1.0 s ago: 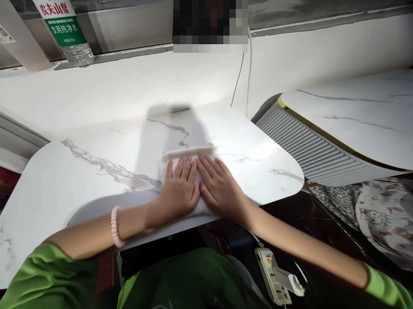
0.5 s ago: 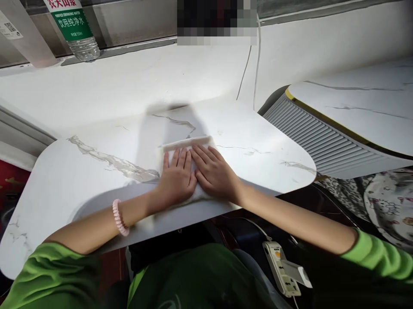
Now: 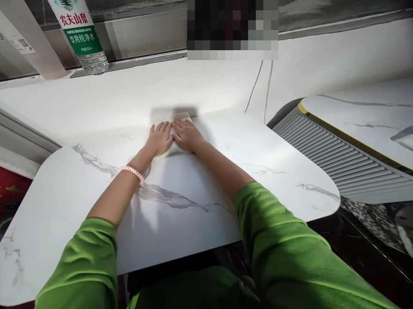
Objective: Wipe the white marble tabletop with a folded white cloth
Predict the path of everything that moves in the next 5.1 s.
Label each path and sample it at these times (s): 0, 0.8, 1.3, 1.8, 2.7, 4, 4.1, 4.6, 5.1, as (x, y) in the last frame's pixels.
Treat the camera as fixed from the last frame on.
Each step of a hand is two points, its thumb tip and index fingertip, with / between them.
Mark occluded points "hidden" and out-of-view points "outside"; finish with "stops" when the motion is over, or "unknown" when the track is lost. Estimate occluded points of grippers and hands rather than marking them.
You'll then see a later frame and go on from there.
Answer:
folded white cloth: (172, 136) (176, 191) (161, 185) (146, 140) (140, 231) (114, 200) (111, 227) (98, 184) (107, 153)
left hand: (171, 136)/(171, 124) (180, 193)/(178, 172) (162, 187)/(162, 168) (147, 139)/(148, 128) (139, 230)/(140, 201) (104, 203)/(111, 183) (100, 226)/(107, 200) (87, 184)/(97, 169) (96, 151)/(105, 142)
right hand: (175, 134)/(171, 124) (183, 193)/(178, 172) (166, 185)/(161, 166) (151, 138)/(148, 128) (140, 234)/(135, 205) (108, 205)/(111, 182) (104, 228)/(106, 201) (90, 187)/(94, 171) (100, 152)/(104, 143)

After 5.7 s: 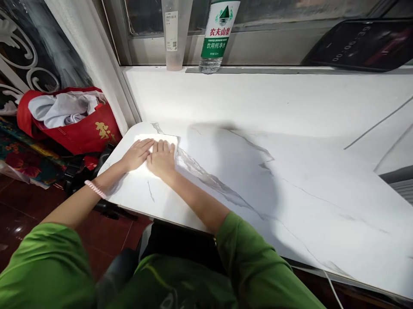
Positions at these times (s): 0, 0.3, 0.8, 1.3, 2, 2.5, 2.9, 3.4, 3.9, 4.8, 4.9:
folded white cloth: (154, 154) (130, 170) (144, 151) (166, 131) (182, 195) (196, 150) (205, 130) (217, 161) (257, 208) (252, 136) (252, 142)
left hand: (148, 151)/(155, 142) (125, 167)/(133, 156) (140, 149)/(145, 140) (160, 128)/(165, 122) (179, 194)/(183, 176) (194, 149)/(197, 139) (203, 128)/(206, 120) (219, 158)/(222, 146) (267, 209)/(266, 186) (251, 135)/(250, 125) (254, 140)/(252, 129)
right hand: (150, 154)/(156, 142) (127, 170)/(133, 155) (144, 146)/(144, 143) (166, 127)/(163, 125) (184, 195)/(183, 176) (200, 150)/(197, 140) (209, 129)/(205, 122) (224, 160)/(222, 147) (269, 209)/(262, 185) (256, 135)/(249, 125) (257, 140)/(252, 129)

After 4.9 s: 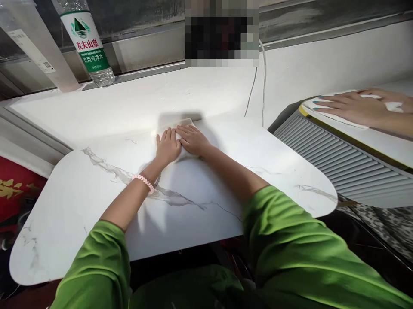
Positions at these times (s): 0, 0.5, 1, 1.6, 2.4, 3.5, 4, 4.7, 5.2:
folded white cloth: (178, 141) (242, 188) (255, 158) (223, 126) (226, 180) (191, 133) (196, 179) (172, 157) (166, 138)
left hand: (177, 139)/(174, 130) (260, 187)/(244, 166) (269, 158)/(254, 143) (229, 123)/(224, 115) (237, 178)/(231, 160) (192, 128)/(193, 121) (195, 180)/(196, 163) (168, 156)/(172, 147) (161, 137)/(165, 129)
right hand: (181, 138)/(175, 129) (259, 183)/(241, 164) (270, 155)/(251, 143) (233, 120)/(224, 114) (237, 179)/(229, 157) (197, 126)/(190, 122) (198, 178)/(196, 160) (172, 156)/(169, 145) (166, 136)/(164, 128)

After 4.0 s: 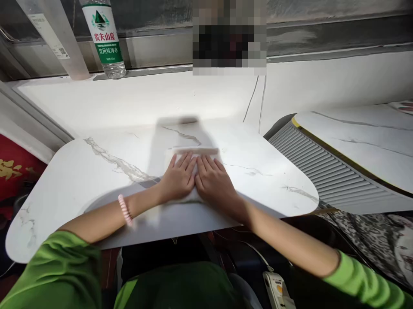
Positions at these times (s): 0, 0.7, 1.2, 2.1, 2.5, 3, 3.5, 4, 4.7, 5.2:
folded white cloth: (195, 175) (173, 153) (169, 136) (141, 173) (143, 140) (136, 172) (112, 201) (120, 146) (83, 200) (60, 214)
left hand: (194, 175)/(196, 160) (170, 151)/(174, 144) (164, 133)/(168, 126) (141, 173)/(145, 160) (140, 138)/(144, 130) (134, 174)/(138, 160) (107, 202)/(114, 183) (114, 145)/(120, 137) (75, 202)/(85, 183) (55, 212)/(66, 192)
right hand: (197, 174)/(196, 158) (173, 152)/(171, 142) (168, 134)/(167, 126) (145, 173)/(144, 159) (144, 138)/(143, 130) (137, 174)/(138, 159) (109, 204)/(111, 183) (117, 146)/(120, 136) (76, 204)/(84, 182) (55, 215)/(63, 192)

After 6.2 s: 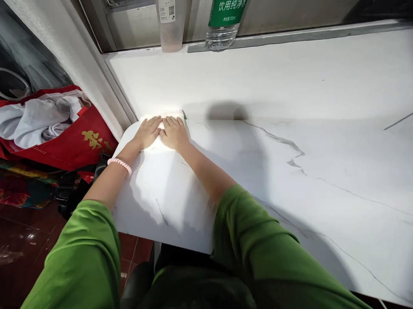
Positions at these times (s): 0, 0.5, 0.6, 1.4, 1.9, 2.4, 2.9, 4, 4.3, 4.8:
folded white cloth: (163, 130) (196, 211) (202, 223) (208, 127) (234, 178) (277, 193) (260, 129) (367, 242) (339, 184) (307, 131)
left hand: (158, 129)/(163, 120) (201, 211)/(203, 183) (210, 228)/(209, 196) (208, 124)/(210, 115) (240, 178)/(238, 157) (289, 193)/(287, 169) (267, 124)/(266, 114) (401, 253)/(379, 207) (371, 189)/(355, 161) (326, 124)/(317, 111)
right hand: (163, 129)/(163, 119) (199, 213)/(191, 185) (209, 230)/(196, 198) (213, 125)/(209, 115) (246, 181)/(239, 160) (299, 192)/(285, 169) (273, 123)/(263, 114) outside/(394, 208) (375, 185)/(352, 160) (326, 124)/(317, 110)

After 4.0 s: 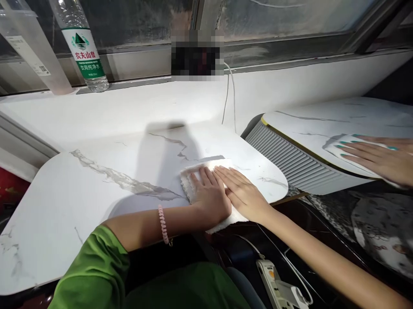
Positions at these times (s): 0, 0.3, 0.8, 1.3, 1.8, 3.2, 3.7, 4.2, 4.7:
folded white cloth: (213, 194) (201, 165) (186, 137) (189, 151) (240, 178) (207, 131) (211, 175) (198, 163) (186, 137)
left hand: (223, 193)/(213, 172) (208, 163)/(202, 150) (189, 132)/(186, 125) (195, 148)/(190, 138) (252, 177)/(241, 160) (213, 128)/(209, 122) (221, 173)/(215, 158) (205, 161)/(201, 149) (187, 132)/(187, 126)
right hand: (227, 189)/(212, 171) (211, 160)/(202, 150) (191, 132)/(186, 124) (197, 149)/(191, 138) (251, 174)/(237, 159) (215, 128)/(208, 121) (221, 174)/(214, 154) (208, 161)/(199, 148) (190, 131)/(185, 125)

